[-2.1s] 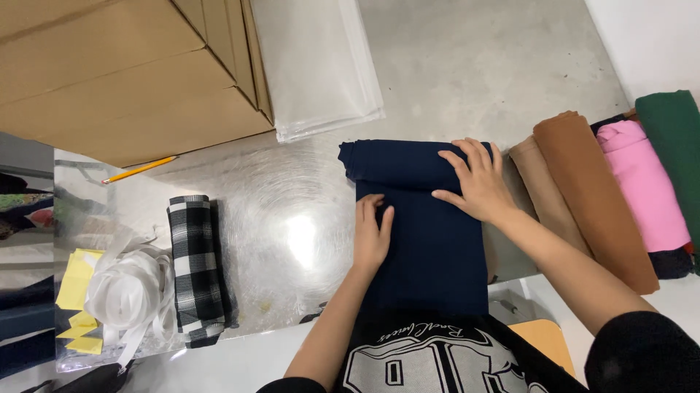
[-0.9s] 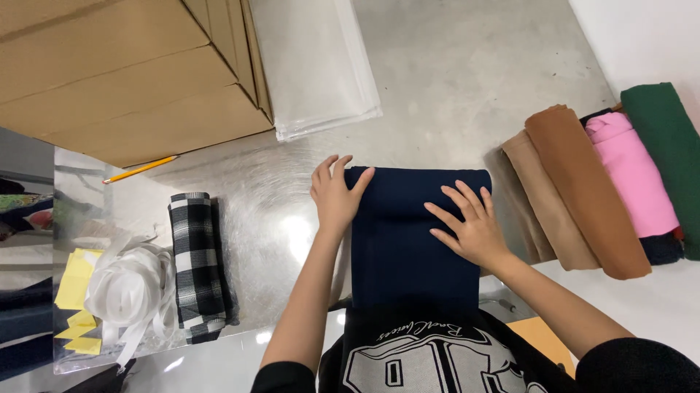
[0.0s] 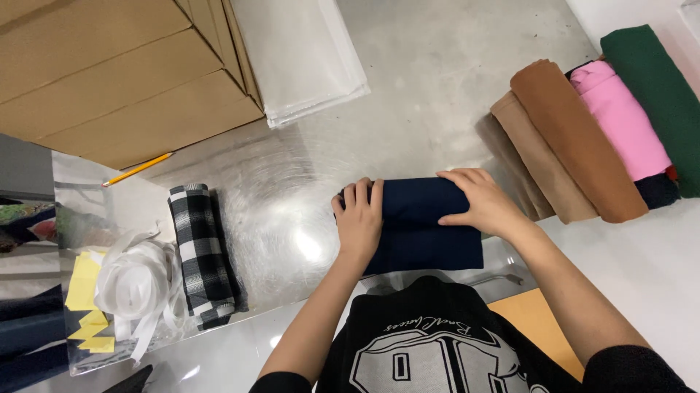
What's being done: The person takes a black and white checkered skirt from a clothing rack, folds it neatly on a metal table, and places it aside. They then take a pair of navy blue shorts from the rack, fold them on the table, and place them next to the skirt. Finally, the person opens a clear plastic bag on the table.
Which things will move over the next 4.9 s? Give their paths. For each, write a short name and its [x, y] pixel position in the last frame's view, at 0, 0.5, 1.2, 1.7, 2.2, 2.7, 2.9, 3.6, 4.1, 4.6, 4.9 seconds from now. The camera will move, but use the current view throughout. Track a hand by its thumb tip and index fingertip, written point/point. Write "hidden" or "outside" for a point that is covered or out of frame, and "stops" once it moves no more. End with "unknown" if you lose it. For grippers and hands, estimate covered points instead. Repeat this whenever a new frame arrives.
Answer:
navy blue rolled garment: [413, 222] [401, 205] [381, 208] [351, 214] [241, 238] [230, 241] [229, 248] stops
left hand: [371, 207]/[378, 183] [382, 225]/[368, 196] [376, 195]/[364, 172] [359, 242]/[330, 199] [256, 259]/[215, 243] [241, 257]/[217, 234] [262, 236]/[253, 219] [325, 199]/[308, 182] [317, 257]/[308, 245] outside [248, 299]/[236, 281]
right hand: [438, 222]/[438, 174] [428, 215]/[427, 178] [423, 210]/[417, 177] [387, 204]/[372, 175] [361, 212]/[354, 191] [360, 212]/[355, 192] [363, 208]/[361, 188] [427, 187]/[439, 162] [373, 204]/[374, 179] [272, 299]/[257, 265] [324, 215]/[321, 190]

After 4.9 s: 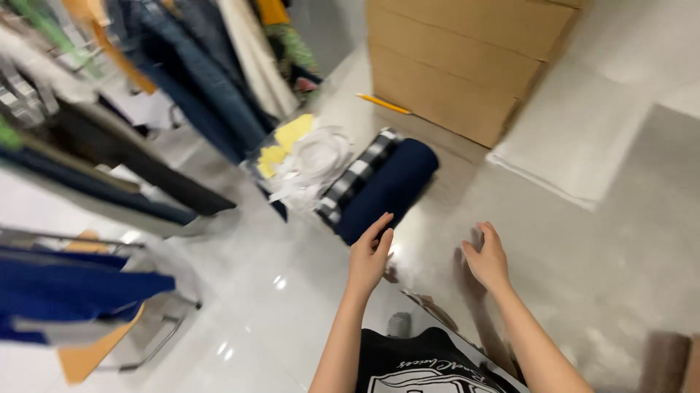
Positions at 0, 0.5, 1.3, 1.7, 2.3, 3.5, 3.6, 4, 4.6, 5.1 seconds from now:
clear plastic bag: [574, 131] [574, 131] [567, 120] [578, 125] [575, 277] [574, 269] [577, 268] [582, 232] [570, 243] [564, 251]
left hand: [390, 232]/[392, 215] [494, 246]/[494, 213] [512, 230]/[515, 189] [512, 234]/[517, 190] [505, 260]/[509, 258] [534, 247]/[530, 245] [557, 222]/[554, 222] [606, 120]/[611, 126] [572, 323]/[587, 318] [606, 383]/[606, 377]
right hand: [464, 243]/[479, 227] [546, 285]/[568, 268] [581, 178]/[591, 178] [629, 184]/[635, 177] [668, 344]/[657, 330] [611, 369]/[629, 364] [616, 372]/[631, 361] [627, 382]/[629, 368] [634, 389]/[622, 388] [613, 383]/[605, 389]

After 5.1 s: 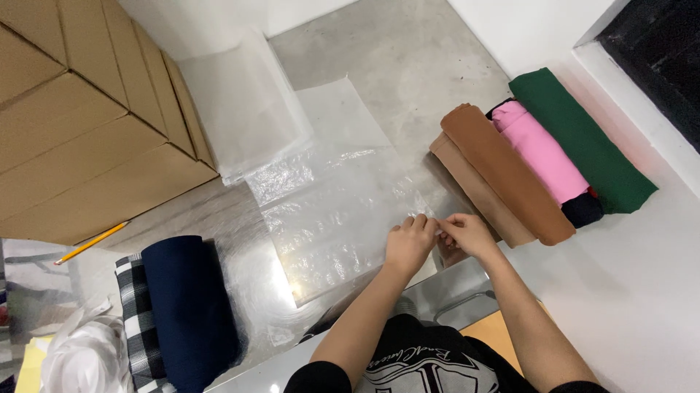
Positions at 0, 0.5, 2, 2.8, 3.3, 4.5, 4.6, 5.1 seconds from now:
clear plastic bag: [334, 191] [334, 192] [338, 185] [336, 183] [324, 192] [325, 162] [333, 149] [347, 147]
left hand: [433, 233]/[429, 230] [431, 224]/[430, 227] [357, 275]/[349, 260] [331, 278]/[329, 272] [316, 274]/[325, 251] [302, 267]/[310, 238] [312, 260]/[322, 233] [350, 250]/[354, 229]
right hand: [436, 224]/[439, 230] [442, 221]/[442, 231] [446, 210]/[447, 218] [445, 207]/[446, 220] [357, 260]/[347, 249] [286, 171]/[282, 92] [296, 177]/[292, 107] [500, 183]/[499, 174]

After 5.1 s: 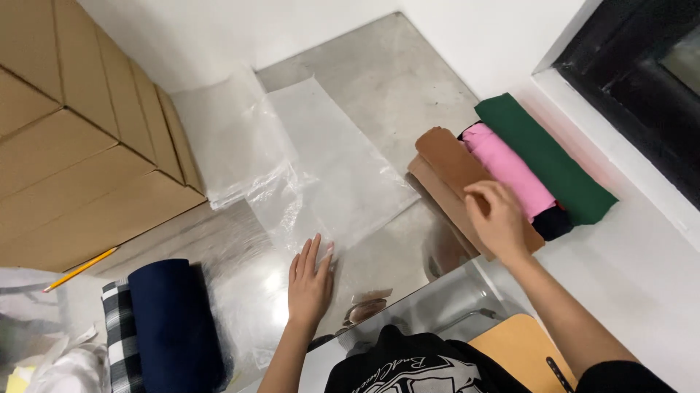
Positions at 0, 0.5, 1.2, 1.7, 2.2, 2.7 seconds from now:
clear plastic bag: [323, 169] [326, 168] [310, 179] [318, 193] [321, 212] [339, 216]
rust brown fabric roll: [472, 183] [472, 186] [457, 221] [386, 250] [342, 202] [326, 209]
left hand: [328, 268]/[331, 248] [324, 272]/[328, 245] [307, 259]/[310, 227] [315, 279]/[313, 237] [326, 300]/[329, 263] [335, 344]/[317, 314]
right hand: [467, 199]/[465, 191] [458, 197]/[483, 169] [439, 238]/[446, 190] [365, 240]/[362, 244] [319, 183]/[336, 193] [318, 204]/[337, 201]

